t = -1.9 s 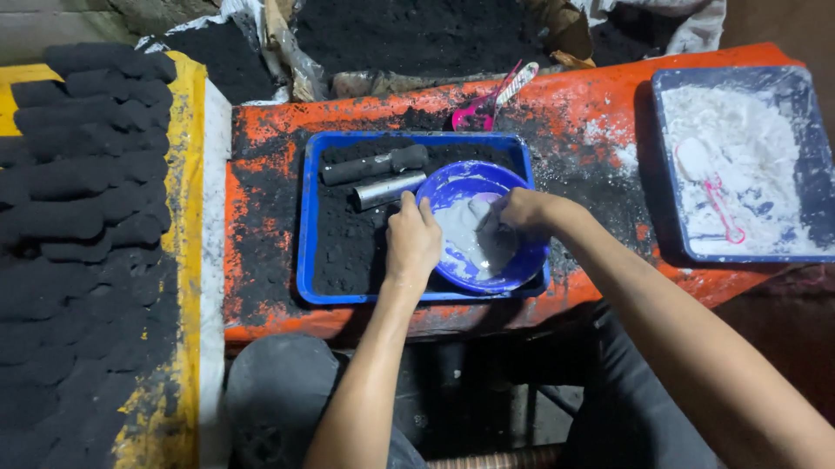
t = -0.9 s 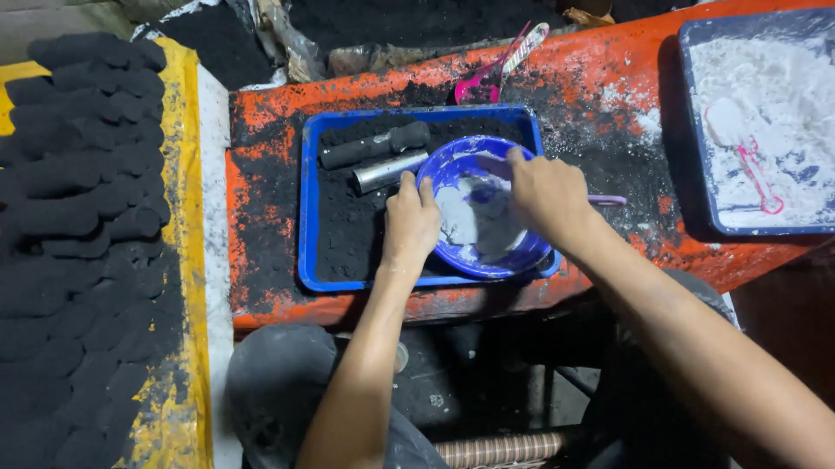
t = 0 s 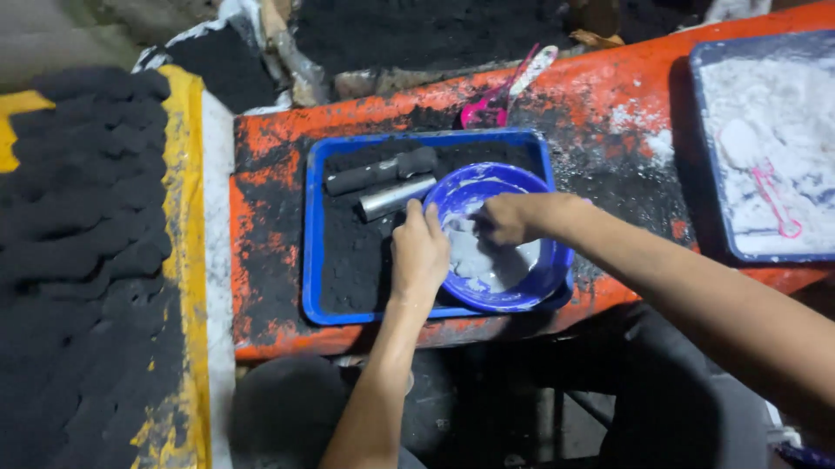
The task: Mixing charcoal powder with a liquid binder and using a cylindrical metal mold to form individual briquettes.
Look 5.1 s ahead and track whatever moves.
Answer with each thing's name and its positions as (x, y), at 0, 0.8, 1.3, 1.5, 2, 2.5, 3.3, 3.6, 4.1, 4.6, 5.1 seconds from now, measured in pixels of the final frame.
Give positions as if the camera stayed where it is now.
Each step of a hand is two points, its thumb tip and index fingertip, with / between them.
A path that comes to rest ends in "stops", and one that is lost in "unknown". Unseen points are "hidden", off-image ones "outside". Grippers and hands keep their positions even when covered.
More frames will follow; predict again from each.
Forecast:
blue-purple plastic bowl: (497, 237) (500, 243) (498, 239) (495, 239) (493, 235) (489, 234) (490, 232) (495, 231) (500, 183) (576, 167) (652, 158)
lilac plastic spoon: (506, 219) (566, 211) (562, 267) (557, 275) (545, 268) (530, 261) (570, 225) (584, 192) (553, 157) (628, 142) (700, 159)
left hand: (430, 208)/(422, 206) (439, 214)/(433, 219) (438, 217)/(432, 217) (436, 216)/(431, 214) (437, 215)/(429, 207) (427, 216)/(418, 206) (428, 212)/(421, 209) (437, 215)/(421, 209) (432, 200)/(423, 199) (482, 205)/(474, 189) (421, 225)/(419, 208)
right hand: (486, 242)/(491, 236) (549, 217)/(554, 221) (554, 276)/(565, 287) (558, 284)/(555, 290) (539, 281)/(536, 279) (514, 264)/(522, 261) (534, 228)/(518, 220) (565, 205)/(553, 184) (651, 218)/(673, 224) (644, 207)/(649, 216) (685, 206)/(672, 229)

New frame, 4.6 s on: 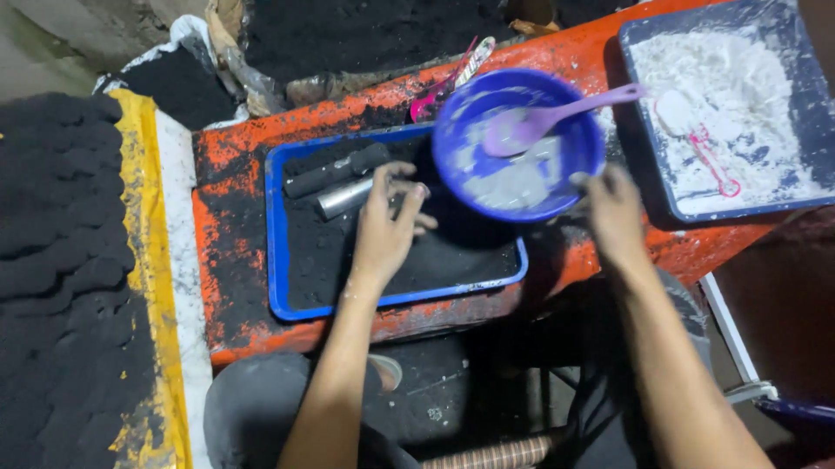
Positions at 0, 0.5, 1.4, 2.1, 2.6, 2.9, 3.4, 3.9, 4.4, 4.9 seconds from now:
blue-purple plastic bowl: (518, 146) (590, 131) stops
lilac plastic spoon: (555, 116) (624, 125) (620, 131) stops
left hand: (420, 188)/(412, 174) (364, 212)/(361, 197) (372, 231)/(366, 206) (368, 233)/(367, 212) (362, 219)/(357, 179) (344, 210)/(330, 187) (339, 211)/(326, 189) (339, 211)/(327, 190) (363, 200)/(349, 182) (361, 189)/(350, 176)
right hand: (579, 176)/(585, 184) (622, 172)/(614, 195) (416, 258)/(403, 244) (412, 280)/(426, 263) (409, 207)/(394, 162) (390, 221)/(378, 187) (414, 233)/(400, 216) (418, 253)/(421, 248) (385, 180)/(384, 148) (420, 245)/(415, 240)

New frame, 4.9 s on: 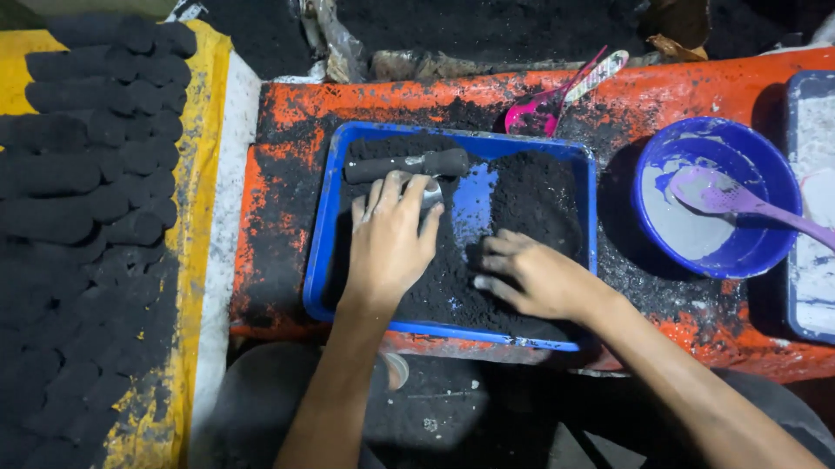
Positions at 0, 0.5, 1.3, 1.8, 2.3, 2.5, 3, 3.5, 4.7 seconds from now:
blue-purple plastic bowl: (718, 198) (718, 198) (718, 198) (718, 198) (718, 198) (718, 198) (725, 197) (664, 136) (463, 185)
lilac plastic spoon: (749, 203) (749, 203) (749, 203) (749, 203) (749, 203) (749, 203) (749, 203) (672, 124) (538, 123)
left hand: (438, 208)/(429, 187) (437, 208)/(435, 192) (475, 240)/(480, 214) (480, 241)/(483, 218) (480, 237)/(479, 213) (491, 217)/(497, 194) (649, 172)/(616, 161) (574, 128)/(555, 115) (391, 188)/(401, 176)
right hand: (485, 284)/(479, 274) (473, 326)/(478, 321) (536, 257)/(525, 231) (534, 243)/(526, 216) (541, 232)/(535, 209) (555, 248)/(541, 197) (521, 255)/(526, 225) (580, 257)/(563, 225) (531, 157)/(526, 119)

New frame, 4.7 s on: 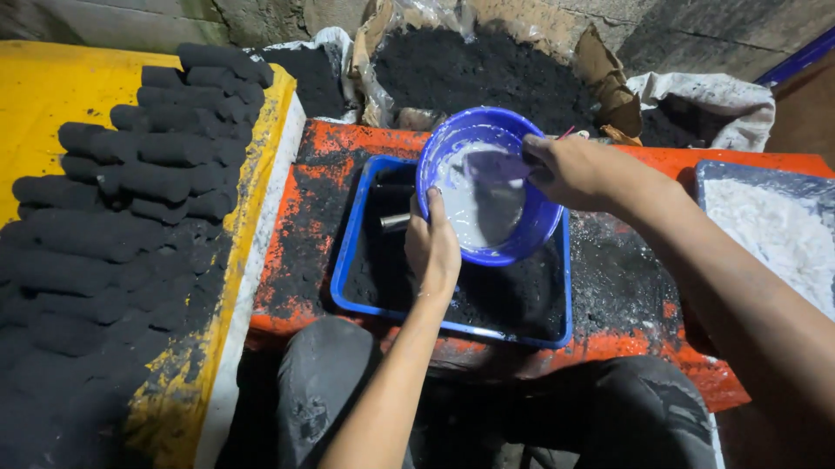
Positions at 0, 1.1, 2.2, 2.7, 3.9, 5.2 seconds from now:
blue-purple plastic bowl: (489, 185) (496, 203) (503, 214) (507, 216) (438, 169) (430, 161)
lilac plastic spoon: (528, 165) (540, 230) (552, 242) (540, 255) (560, 204) (596, 260)
left hand: (430, 190)/(430, 190) (438, 213)/(437, 207) (448, 209)/(438, 193) (452, 213)/(445, 196) (393, 179)/(382, 176) (382, 175)/(358, 174)
right hand: (530, 179)/(524, 157) (520, 235)/(509, 194) (528, 241)/(550, 257) (518, 260)/(514, 264) (540, 204)/(526, 190) (569, 262)/(561, 239)

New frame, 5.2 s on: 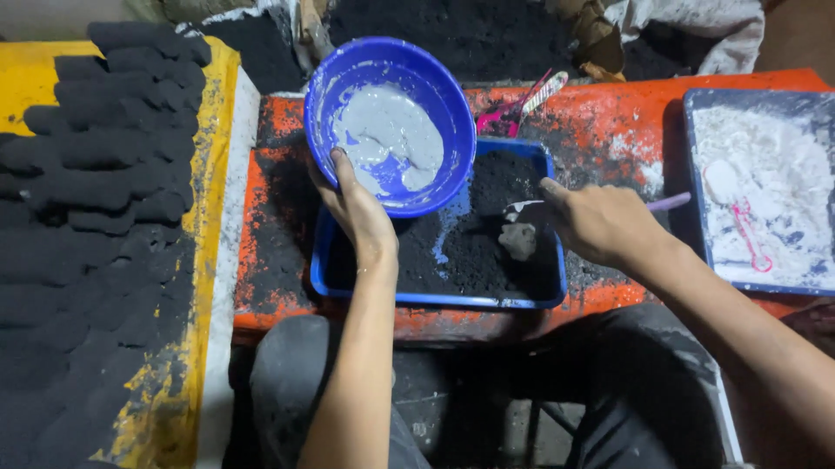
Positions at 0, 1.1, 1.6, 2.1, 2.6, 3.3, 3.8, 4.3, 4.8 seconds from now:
blue-purple plastic bowl: (390, 126) (386, 123) (385, 120) (393, 117) (410, 120) (409, 123) stops
lilac plastic spoon: (587, 211) (587, 203) (584, 197) (601, 198) (595, 198) (593, 202) (597, 198) (595, 196) (572, 206)
left hand: (341, 149)/(317, 152) (339, 149)/(324, 145) (335, 145)/(320, 145) (343, 142)/(320, 139) (359, 135)/(346, 136) (360, 132)/(348, 129) stops
right hand: (559, 219)/(548, 194) (559, 216)/(567, 212) (549, 212)/(557, 197) (573, 211)/(576, 212) (567, 212)/(574, 213) (564, 207)/(571, 211) (569, 204)/(583, 210) (543, 224)/(570, 206) (543, 226)/(545, 203)

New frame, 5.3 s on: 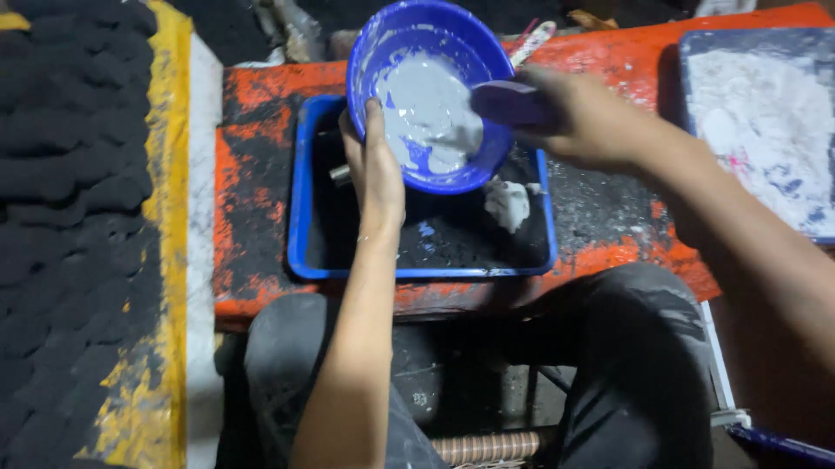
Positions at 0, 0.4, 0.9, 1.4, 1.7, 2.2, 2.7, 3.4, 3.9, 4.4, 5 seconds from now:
blue-purple plastic bowl: (432, 96) (440, 94) (582, 100) (612, 118) stops
lilac plastic spoon: (555, 115) (496, 99) (621, 128) (637, 145) stops
left hand: (367, 104)/(365, 93) (372, 110)/(362, 107) (522, 143)/(484, 102) (517, 239)/(527, 197) (489, 213)/(485, 181) (491, 203)/(482, 170) (493, 183)/(479, 147) (492, 178)/(476, 147) (490, 178)/(479, 143) (491, 173)/(477, 145) (480, 162)/(464, 141)
right hand: (519, 135)/(507, 84) (633, 61)/(649, 72) (647, 143)/(639, 152) (637, 143)/(631, 178) (559, 208)/(566, 181) (481, 204)/(478, 172) (486, 198)/(485, 160) (490, 195)/(490, 149) (481, 189)/(488, 184) (489, 181)/(485, 158) (506, 194)/(493, 129)

